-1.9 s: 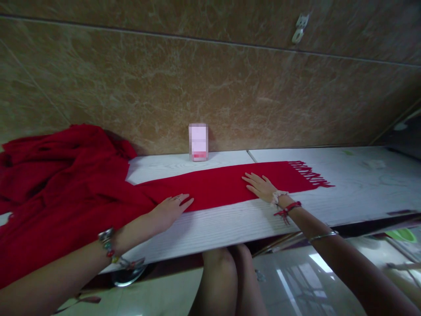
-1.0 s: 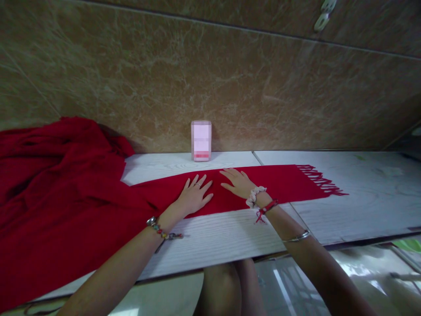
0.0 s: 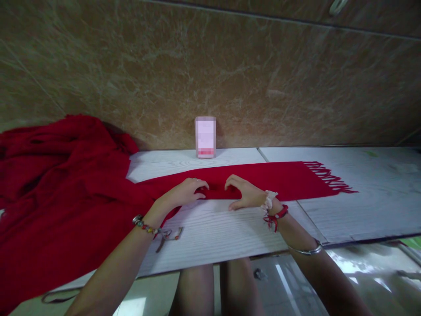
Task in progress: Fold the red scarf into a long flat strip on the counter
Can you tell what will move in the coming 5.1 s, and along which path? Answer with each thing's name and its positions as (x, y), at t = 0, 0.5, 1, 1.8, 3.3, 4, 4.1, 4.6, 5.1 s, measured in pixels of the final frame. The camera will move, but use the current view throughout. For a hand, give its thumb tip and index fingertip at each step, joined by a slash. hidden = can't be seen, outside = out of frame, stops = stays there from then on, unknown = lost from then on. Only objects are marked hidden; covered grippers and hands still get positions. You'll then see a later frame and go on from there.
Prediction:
red fringed scarf: (204, 180) (204, 180) (204, 180) (204, 183) (204, 193) stops
left hand: (204, 195)/(208, 192) (204, 196)/(205, 196) (212, 200)/(215, 194) (212, 206)/(214, 204) (212, 180)/(211, 169) (217, 189)/(220, 176) (214, 195)/(217, 183) (212, 195)/(213, 180) unknown
right hand: (227, 209)/(224, 193) (230, 194)/(231, 197) (230, 196)/(231, 199) (226, 201)/(221, 204) (228, 210)/(225, 212) (231, 210)/(225, 214) (231, 212)/(226, 215) (230, 200)/(225, 187) (230, 196)/(226, 182)

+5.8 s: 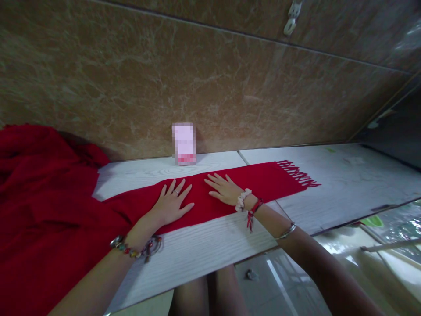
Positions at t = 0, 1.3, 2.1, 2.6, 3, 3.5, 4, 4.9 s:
red fringed scarf: (185, 198) (187, 199) (185, 201) (185, 200) (186, 200) (190, 202) (195, 198) (189, 197)

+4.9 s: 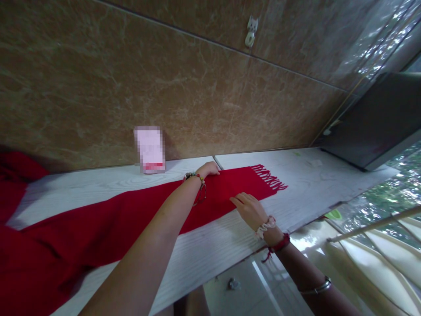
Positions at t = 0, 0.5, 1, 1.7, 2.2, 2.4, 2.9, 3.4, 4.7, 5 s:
left hand: (217, 176)/(220, 176) (231, 214)/(224, 200) (213, 200)/(216, 199) (215, 197)/(215, 198) (214, 196)/(215, 196) (216, 200)/(217, 199) (220, 187)/(225, 178) (219, 200)/(226, 190) (218, 199)/(226, 192) (213, 195)/(218, 185)
right hand: (237, 205)/(230, 207) (239, 197)/(234, 195) (238, 198)/(236, 191) (244, 198)/(240, 198) (242, 203)/(239, 196) (234, 205)/(231, 198) (237, 204)/(231, 208) (235, 206)/(230, 206) (233, 207)/(222, 208) (242, 218)/(232, 217)

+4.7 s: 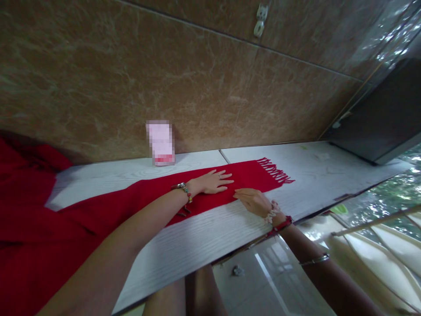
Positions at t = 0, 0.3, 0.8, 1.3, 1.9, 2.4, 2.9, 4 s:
left hand: (225, 190)/(233, 184) (220, 186)/(225, 177) (220, 187)/(225, 177) (208, 188)/(214, 176) (221, 192)/(224, 180) (220, 193)/(224, 181) (219, 193)/(223, 181) (214, 195)/(224, 188)
right hand: (239, 197)/(229, 198) (248, 208)/(239, 206) (246, 191)/(241, 192) (249, 194)/(242, 196) (235, 195)/(228, 185) (258, 177)/(255, 169) (256, 171)/(250, 168) (251, 191)/(243, 189)

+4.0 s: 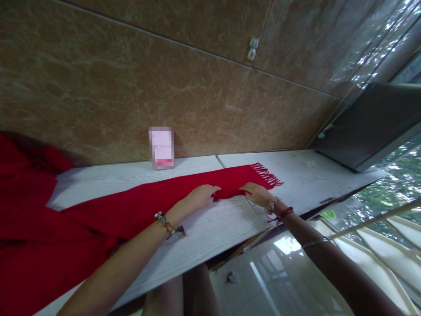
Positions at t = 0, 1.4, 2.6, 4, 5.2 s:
red fringed scarf: (166, 198) (166, 198) (163, 188) (162, 187) (167, 191)
left hand: (212, 197)/(222, 190) (210, 200)/(214, 192) (180, 189)/(181, 194) (154, 203)/(177, 200) (203, 201)/(209, 201)
right hand: (246, 194)/(238, 192) (245, 189)/(241, 189) (209, 186)/(207, 187) (214, 190)/(211, 191) (214, 201)/(210, 204)

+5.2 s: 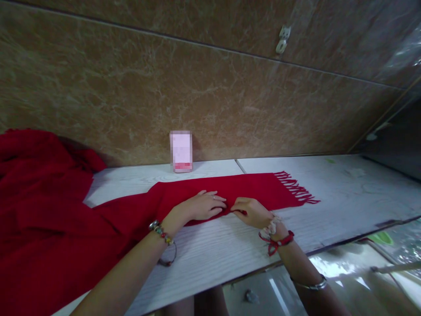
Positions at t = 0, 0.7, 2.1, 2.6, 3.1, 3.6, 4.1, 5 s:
left hand: (222, 210)/(227, 210) (219, 197)/(221, 191) (228, 193)/(233, 185) (217, 203)/(223, 192) (216, 202)/(214, 188) (215, 203)/(212, 188) unknown
right hand: (233, 210)/(228, 213) (234, 210)/(230, 216) (236, 211)/(232, 217) (237, 212)/(233, 217) (235, 202)/(232, 204) (234, 189)/(231, 184) (263, 189)/(258, 182) (270, 176)/(266, 171)

